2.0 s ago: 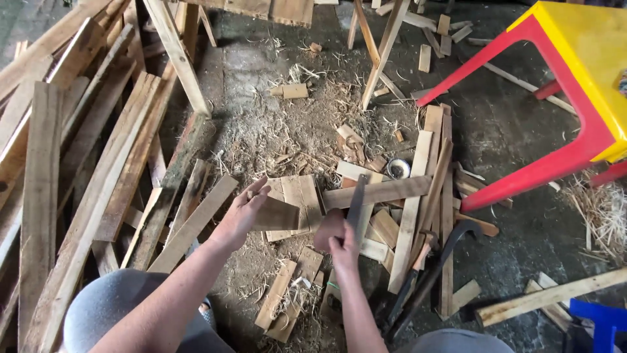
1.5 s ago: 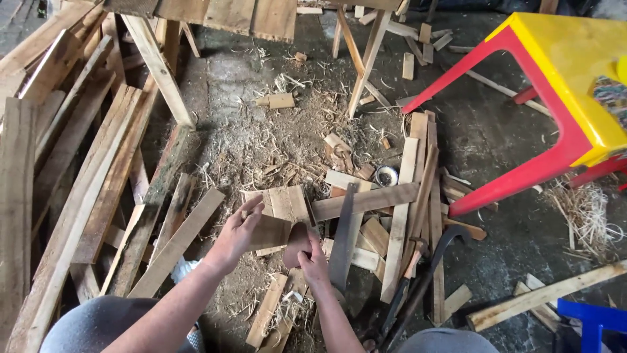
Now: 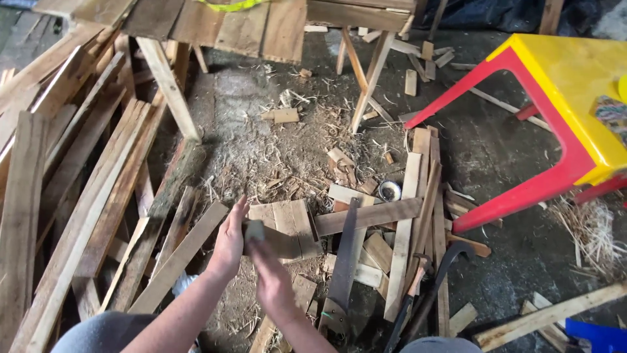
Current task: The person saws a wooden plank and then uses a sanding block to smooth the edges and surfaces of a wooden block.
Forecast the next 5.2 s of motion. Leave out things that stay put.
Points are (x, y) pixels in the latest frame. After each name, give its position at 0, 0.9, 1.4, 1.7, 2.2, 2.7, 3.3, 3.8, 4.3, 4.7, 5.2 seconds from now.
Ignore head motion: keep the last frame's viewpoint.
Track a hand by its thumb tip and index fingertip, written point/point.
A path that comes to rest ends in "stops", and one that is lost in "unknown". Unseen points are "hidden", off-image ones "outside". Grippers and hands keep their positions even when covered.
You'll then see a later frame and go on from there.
short flat wooden plank: (272, 242) (259, 244) (262, 253) (265, 247) (264, 242) (259, 245) (255, 240) (250, 243) (254, 239) (251, 246) (245, 250)
reddish sandpaper piece: (255, 235) (303, 261) (304, 263) (302, 262) (276, 227) (276, 246) (282, 246) (260, 243) (270, 248) (284, 253) (257, 254)
left hand: (235, 206)/(245, 195) (232, 237)/(245, 229) (246, 221)/(256, 232) (254, 218)/(258, 218) (258, 216)/(254, 240) (248, 212)/(248, 212) (245, 207)/(254, 210) (240, 207)/(244, 197) (239, 206)/(250, 202) (235, 207)/(242, 197) (221, 211)/(230, 202)
right hand: (266, 265)/(253, 238) (309, 266)/(312, 255) (311, 271)/(310, 259) (307, 266)/(305, 259) (274, 242)/(271, 234) (274, 251)/(272, 237) (283, 258)/(287, 245) (258, 257)/(254, 243) (270, 264)/(267, 264) (278, 266)/(275, 268) (251, 277)/(251, 277)

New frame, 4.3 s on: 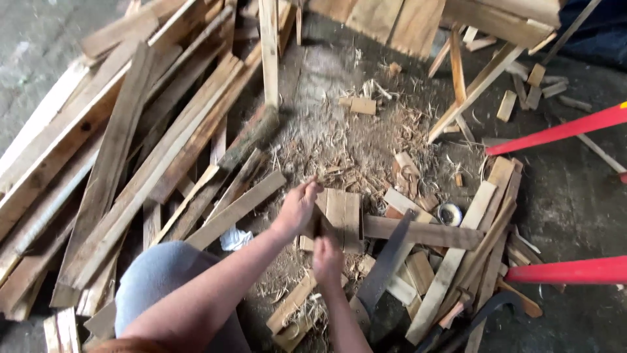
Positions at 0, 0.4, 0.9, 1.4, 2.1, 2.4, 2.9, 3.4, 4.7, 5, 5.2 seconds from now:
short flat wooden plank: (317, 222) (314, 228) (309, 230) (311, 234) (350, 216) (369, 232) (388, 255) (394, 265) (330, 228) (322, 216) (315, 226)
reddish sandpaper piece: (324, 233) (335, 241) (310, 235) (321, 260) (471, 257) (468, 261) (496, 291) (495, 285) hidden hidden (415, 230)
left hand: (314, 187)/(320, 186) (310, 188)/(315, 178) (298, 188)/(305, 181) (309, 206)/(312, 189) (287, 193)/(296, 167) (292, 202)/(306, 174) (311, 215)/(322, 189) (329, 223)/(318, 191) (311, 207)/(308, 179) (303, 210)/(300, 181) (296, 218)/(294, 192)
right hand: (320, 248)/(318, 248) (326, 251)/(322, 253) (299, 254)/(299, 255) (316, 265)/(319, 257) (497, 260)/(501, 265) (497, 264)/(504, 270) (514, 285)/(515, 270) (484, 283)/(495, 279) unknown

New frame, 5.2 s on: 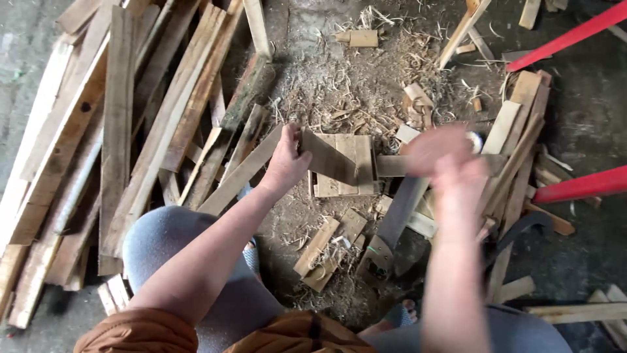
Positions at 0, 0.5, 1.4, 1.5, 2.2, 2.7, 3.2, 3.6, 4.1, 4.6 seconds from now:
short flat wooden plank: (327, 159) (315, 170) (316, 168) (319, 167) (323, 170) (325, 172) stops
reddish sandpaper piece: (436, 151) (358, 191) (324, 176) (306, 173) (336, 183) stops
left hand: (306, 153)/(301, 127) (295, 143)/(302, 140) (293, 128)/(306, 136) (293, 127)/(305, 134) (315, 135)/(319, 138) (322, 138)/(323, 138) (323, 140)/(324, 139) stops
right hand: (449, 154)/(463, 149) (360, 188)/(366, 180) (319, 192)/(313, 177) (305, 190)/(295, 173) (330, 199)/(333, 188) stops

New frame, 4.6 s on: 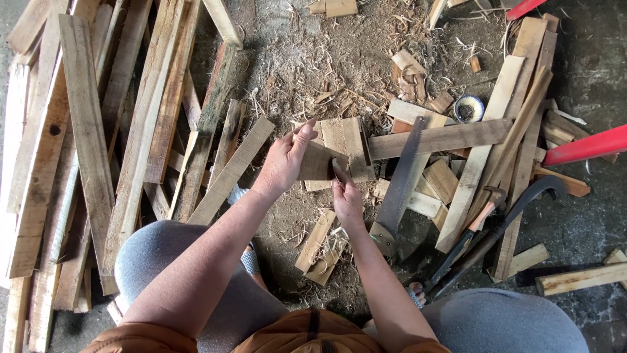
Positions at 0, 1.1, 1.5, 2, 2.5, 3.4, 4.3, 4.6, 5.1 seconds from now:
reddish sandpaper piece: (337, 170) (338, 169) (311, 165) (315, 164) (335, 162) (336, 166) (311, 162) (310, 163) (306, 164)
right hand: (334, 184)/(332, 171) (332, 183)/(331, 171) (319, 178)/(312, 154) (325, 173)/(315, 147) (334, 175)/(331, 152) (331, 180)/(333, 157) (317, 185)/(309, 161) (312, 187)/(307, 160) (303, 190)/(300, 175)

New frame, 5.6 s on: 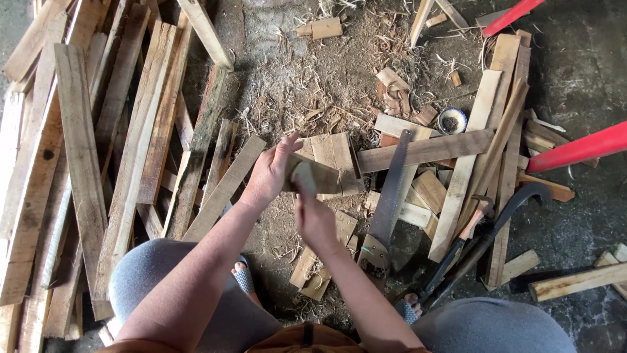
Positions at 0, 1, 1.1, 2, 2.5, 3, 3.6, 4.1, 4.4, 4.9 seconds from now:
short flat wooden plank: (312, 176) (306, 174) (307, 174) (307, 174) (307, 172) (311, 168) (359, 171) (354, 173) stops
reddish sandpaper piece: (304, 179) (323, 183) (323, 183) (324, 183) (323, 180) (325, 177) (306, 193) (337, 185) (404, 151) (389, 153)
left hand: (287, 141)/(299, 136) (285, 138)/(297, 133) (285, 138)/(297, 133) (288, 139)/(300, 133) (287, 138)/(299, 131) (307, 151)/(309, 142) (287, 156)/(308, 138) (273, 163)/(303, 144) (272, 166)/(305, 149) (272, 165)/(308, 151)
right hand: (296, 202)/(300, 200) (318, 203)/(321, 193) (318, 203)/(321, 192) (317, 202)/(322, 185) (317, 201)/(321, 182) (323, 201)/(326, 194) (329, 203)/(303, 184) (358, 193)/(336, 180) (421, 173)/(410, 148) (405, 179)/(388, 157)

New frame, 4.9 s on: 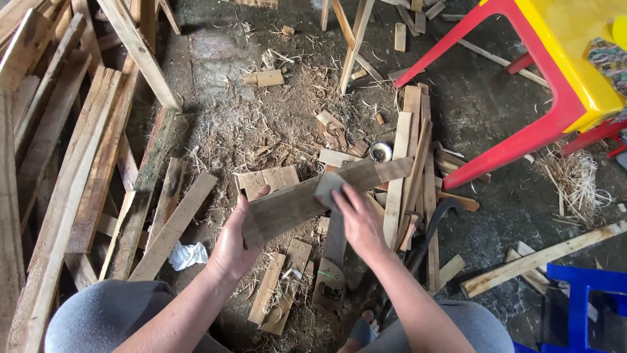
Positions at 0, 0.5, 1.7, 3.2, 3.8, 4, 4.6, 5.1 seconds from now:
short flat wooden plank: (309, 201) (305, 197) (328, 219) (316, 195) (309, 192) (308, 193) (305, 194) (312, 198)
reddish sandpaper piece: (330, 189) (353, 183) (346, 180) (306, 211) (398, 177) (397, 178) (409, 160) (329, 195)
left hand: (242, 191)/(268, 184) (235, 190)/(260, 186) (272, 208)/(293, 202) (244, 190)/(274, 181) (240, 186)/(266, 178) (242, 186)/(267, 179) (248, 188)/(271, 182) (248, 185)/(273, 180)
right hand: (344, 210)/(330, 193) (358, 204)/(345, 188) (345, 207)/(331, 186) (316, 229)/(293, 222) (398, 187)/(412, 169) (399, 187)/(414, 171) (404, 189)/(402, 163) (332, 220)/(320, 199)

